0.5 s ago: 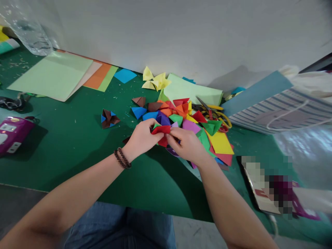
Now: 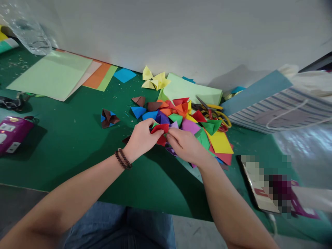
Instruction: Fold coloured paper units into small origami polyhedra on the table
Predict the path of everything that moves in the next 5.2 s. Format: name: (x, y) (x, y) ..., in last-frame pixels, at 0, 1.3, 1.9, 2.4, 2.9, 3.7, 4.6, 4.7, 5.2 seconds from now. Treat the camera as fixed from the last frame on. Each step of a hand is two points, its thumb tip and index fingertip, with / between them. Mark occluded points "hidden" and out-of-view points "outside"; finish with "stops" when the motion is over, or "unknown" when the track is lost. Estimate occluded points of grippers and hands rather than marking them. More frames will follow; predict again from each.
red and green origami polyhedron: (161, 132) (161, 132) (164, 137) (165, 138) (169, 140) (167, 141) (165, 135) stops
left hand: (161, 131)/(159, 133) (160, 133)/(159, 134) (165, 133)/(161, 141) (163, 134)/(163, 142) (166, 136)/(169, 143) (161, 139)/(170, 126) (162, 135)/(168, 128) stops
right hand: (167, 136)/(174, 143) (165, 134)/(170, 141) (170, 132)/(168, 131) (171, 133)/(167, 135) (171, 133)/(169, 133) (169, 137)/(166, 139) (169, 134)/(168, 136) stops

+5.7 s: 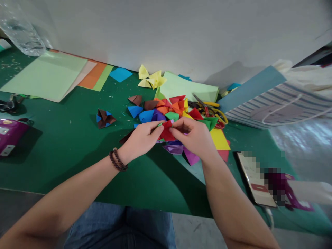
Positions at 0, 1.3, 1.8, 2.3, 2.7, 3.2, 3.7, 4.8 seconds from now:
red and green origami polyhedron: (167, 131) (162, 136) (163, 139) (163, 139) (164, 137) (164, 138) (171, 127) (168, 123)
left hand: (163, 127)/(169, 124) (156, 132)/(144, 137) (159, 133)/(146, 138) (161, 131)/(148, 139) (160, 132)/(149, 139) (158, 134)/(148, 139) (163, 123)/(148, 133) (164, 130)/(161, 141)
right hand: (170, 130)/(172, 131) (167, 134)/(174, 141) (167, 135)/(174, 142) (168, 135)/(176, 143) (169, 134)/(178, 141) (168, 135)/(176, 143) (174, 127)/(187, 134) (172, 126)/(180, 136)

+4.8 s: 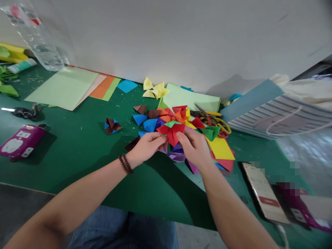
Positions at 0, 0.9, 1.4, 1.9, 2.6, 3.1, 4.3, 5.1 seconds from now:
red and green origami polyhedron: (172, 131) (174, 131) (175, 130) (174, 131) (171, 132) (171, 131) (171, 139) (181, 130)
left hand: (167, 137)/(165, 148) (174, 140)/(172, 152) (174, 141)/(173, 151) (173, 140)/(165, 148) (171, 136)/(168, 150) (169, 136)/(160, 148) (162, 135)/(157, 135) (163, 123)/(162, 119)
right hand: (175, 134)/(183, 144) (169, 134)/(176, 146) (171, 133)/(178, 147) (167, 134)/(174, 144) (169, 135)/(171, 145) (166, 136)/(168, 148) (186, 130)/(173, 124) (184, 120)/(177, 130)

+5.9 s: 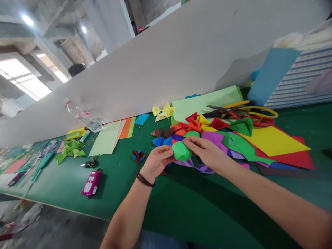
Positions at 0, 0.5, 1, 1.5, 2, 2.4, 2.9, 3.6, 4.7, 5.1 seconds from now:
red and green origami polyhedron: (181, 151) (181, 147) (182, 148) (182, 147) (149, 150) (143, 148) (143, 149) (143, 146) stops
blue and brown origami polyhedron: (138, 156) (138, 156) (138, 154) (141, 159) (138, 158) (132, 156) (132, 154) hidden (133, 151) (133, 151)
left hand: (174, 151)/(173, 151) (133, 150)/(132, 143) (138, 153)/(138, 149) (141, 166)/(142, 161) (140, 164)/(140, 151) (133, 161)/(132, 148) (136, 155)/(135, 146) (149, 145)/(143, 136) (181, 163)/(183, 160) (185, 165)/(185, 165)
right hand: (180, 140)/(183, 148) (185, 136)/(188, 147) (184, 137)/(190, 149) (184, 138)/(191, 148) (149, 141)/(156, 147) (143, 145)/(145, 143) (145, 136)/(146, 138) (188, 158)/(190, 155) (184, 164)/(182, 160) (198, 131)/(200, 125)

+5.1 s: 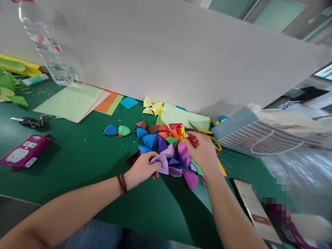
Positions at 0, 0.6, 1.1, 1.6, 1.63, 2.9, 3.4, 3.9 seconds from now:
lilac folded paper unit: (161, 163) (164, 162) (162, 154) (163, 153) (163, 153) (170, 164) (168, 159) (169, 159)
orange folded paper unit: (177, 133) (179, 153) (186, 151) (170, 157) (170, 157) (181, 173) (177, 167) (174, 166)
left hand: (162, 164)/(161, 164) (167, 167)/(164, 164) (161, 155)/(159, 154) (165, 166)/(168, 151) (167, 165)/(168, 152) (168, 179)/(177, 154) (167, 158)/(169, 153) (174, 186)/(175, 158)
right hand: (183, 139)/(184, 134) (180, 153)/(185, 153) (183, 152)/(183, 148) (169, 157)/(170, 145) (168, 158)/(170, 145) (173, 160)/(176, 160) (172, 158)/(175, 154) (171, 158)/(172, 157)

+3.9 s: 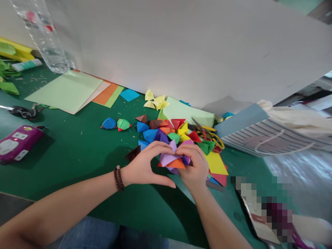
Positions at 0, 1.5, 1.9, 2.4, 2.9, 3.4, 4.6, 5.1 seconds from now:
lilac folded paper unit: (170, 156) (166, 156) (167, 158) (167, 160) (169, 152) (161, 148) (157, 148) (157, 158)
orange folded paper unit: (176, 164) (160, 159) (161, 158) (164, 158) (168, 160) (173, 147) (161, 153) (162, 156)
left hand: (176, 186)/(178, 156) (159, 158)/(162, 158) (159, 154)/(157, 160) (163, 148)/(164, 157) (163, 164)/(172, 158) (168, 159)/(163, 143) (159, 150)/(156, 147) (161, 156)/(161, 152)
right hand: (173, 155)/(175, 154) (165, 156)/(164, 156) (164, 156)/(165, 152) (168, 153)/(169, 152) (173, 152)/(171, 151) (174, 148)/(177, 151) (165, 152)/(168, 149) (166, 154)/(164, 152)

